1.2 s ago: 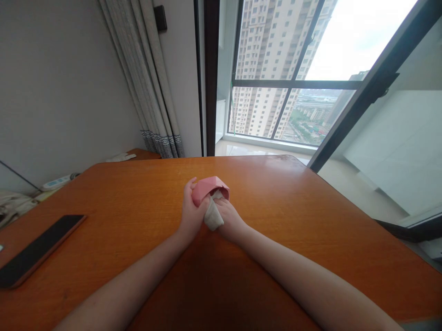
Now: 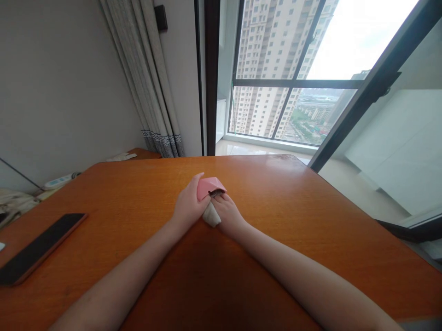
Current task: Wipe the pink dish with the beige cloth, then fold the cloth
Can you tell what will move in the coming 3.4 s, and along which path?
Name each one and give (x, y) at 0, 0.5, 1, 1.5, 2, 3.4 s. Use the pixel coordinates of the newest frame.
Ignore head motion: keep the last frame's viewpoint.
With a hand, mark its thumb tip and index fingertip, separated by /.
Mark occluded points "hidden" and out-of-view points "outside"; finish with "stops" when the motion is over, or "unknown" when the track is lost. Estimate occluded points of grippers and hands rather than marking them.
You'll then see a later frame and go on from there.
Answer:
beige cloth: (211, 215) (212, 211) (220, 213) (214, 211) (209, 211) (215, 203)
right hand: (208, 208)/(204, 206) (206, 212)/(204, 211) (209, 209)/(205, 206) (208, 210)/(206, 210) (208, 212)/(205, 213) (214, 207)/(213, 210)

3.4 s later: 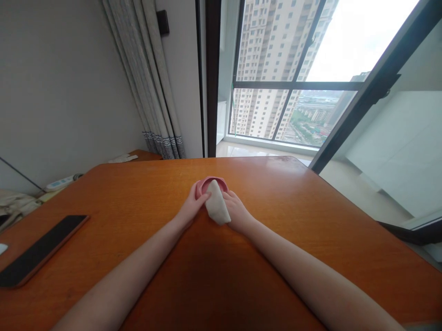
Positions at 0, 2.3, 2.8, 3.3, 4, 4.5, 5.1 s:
pink dish: (210, 185) hidden (201, 191) (206, 192) (207, 195) (209, 194) (210, 191)
beige cloth: (217, 204) (205, 205) (216, 194) (219, 198) (214, 205) stops
right hand: (216, 208)/(214, 211) (215, 213)/(209, 204) (214, 215)/(206, 198) (218, 210)/(212, 204) (215, 209)/(211, 209) (211, 211)/(207, 208) (212, 207)/(210, 208)

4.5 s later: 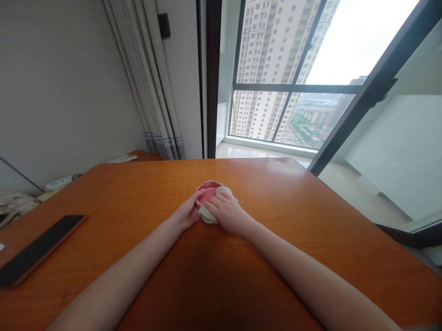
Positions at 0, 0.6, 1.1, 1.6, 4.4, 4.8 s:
beige cloth: (214, 206) (214, 203) (211, 206) (217, 206) (230, 194) (214, 208)
right hand: (209, 211)/(205, 208) (210, 207)/(208, 207) (204, 214)/(198, 208) (209, 212)/(208, 213) (231, 191)/(232, 173) (211, 201)/(213, 182)

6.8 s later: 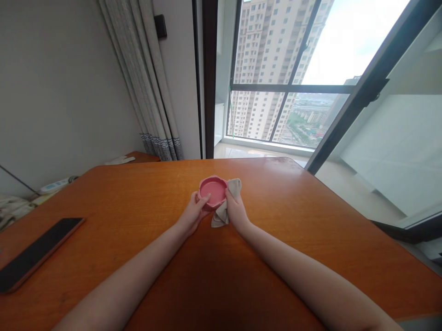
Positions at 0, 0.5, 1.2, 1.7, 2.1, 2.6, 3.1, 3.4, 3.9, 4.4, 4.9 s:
pink dish: (213, 193) (208, 193) (213, 197) (211, 196) (209, 197) (209, 194) (212, 195) (211, 200) (204, 194) (205, 196) (203, 194)
beige cloth: (226, 204) (225, 198) (229, 200) (228, 202) (225, 207) (222, 212) (226, 207) (228, 203) (218, 211) stops
left hand: (208, 193)/(208, 190) (204, 191)/(208, 186) (205, 191)/(211, 188) (203, 190)/(210, 187) (204, 192)/(207, 187) (202, 190)/(205, 186) (206, 193)/(206, 188) (206, 195)/(207, 189) (199, 192)/(200, 187) (197, 191)/(196, 187) (195, 193)/(194, 188)
right hand: (226, 187)/(224, 180) (219, 189)/(222, 178) (224, 186)/(221, 185) (223, 188)/(220, 183) (221, 188)/(218, 186) (221, 190)/(220, 184) (224, 188)/(222, 182) (224, 186)/(219, 186) (220, 190)/(216, 191) (220, 192)/(215, 193) (218, 192)/(213, 194)

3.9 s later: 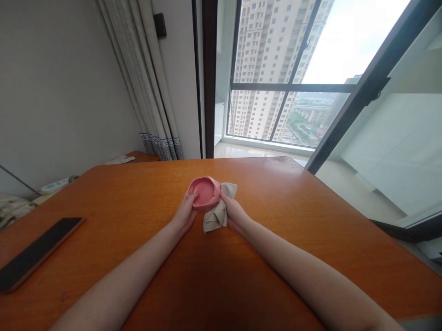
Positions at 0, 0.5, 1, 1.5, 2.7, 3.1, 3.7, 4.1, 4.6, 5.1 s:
pink dish: (204, 193) (205, 196) (203, 193) hidden (263, 183) stops
beige cloth: (218, 211) (218, 211) (217, 212) (213, 220) (215, 211) (216, 213) (217, 217) (209, 206) (208, 196) (205, 194)
right hand: (220, 190)/(216, 190) (220, 192)/(215, 192) (218, 191)/(214, 194) (216, 196)/(221, 186) (275, 178)/(270, 177) (273, 176)/(277, 170) (234, 193)/(228, 194) (224, 203)/(221, 191) (237, 201)/(238, 189) (233, 200)/(231, 192)

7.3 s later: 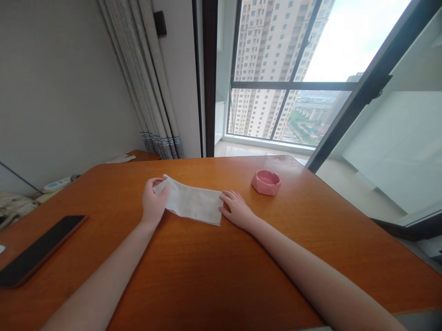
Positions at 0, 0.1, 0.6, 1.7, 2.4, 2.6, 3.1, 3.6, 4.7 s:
pink dish: (266, 182) (266, 182) (266, 182) (266, 182) (266, 182) (266, 182) (266, 182) (264, 181) (163, 185)
beige cloth: (193, 202) (203, 203) (205, 199) (287, 219) stops
left hand: (170, 188)/(165, 181) (190, 198)/(191, 188) (216, 217)/(221, 206) (209, 211)/(209, 214) (209, 221)/(215, 218) (210, 220)/(215, 218) (210, 220)/(215, 218) (210, 220)/(216, 219) (169, 197)/(165, 195)
right hand: (221, 208)/(219, 198) (220, 208)/(219, 198) (226, 203)/(221, 194) (263, 208)/(261, 201) (210, 219)/(197, 207) (211, 219)/(197, 207) (217, 209)/(209, 193) (260, 188)/(263, 187) (229, 199)/(225, 192)

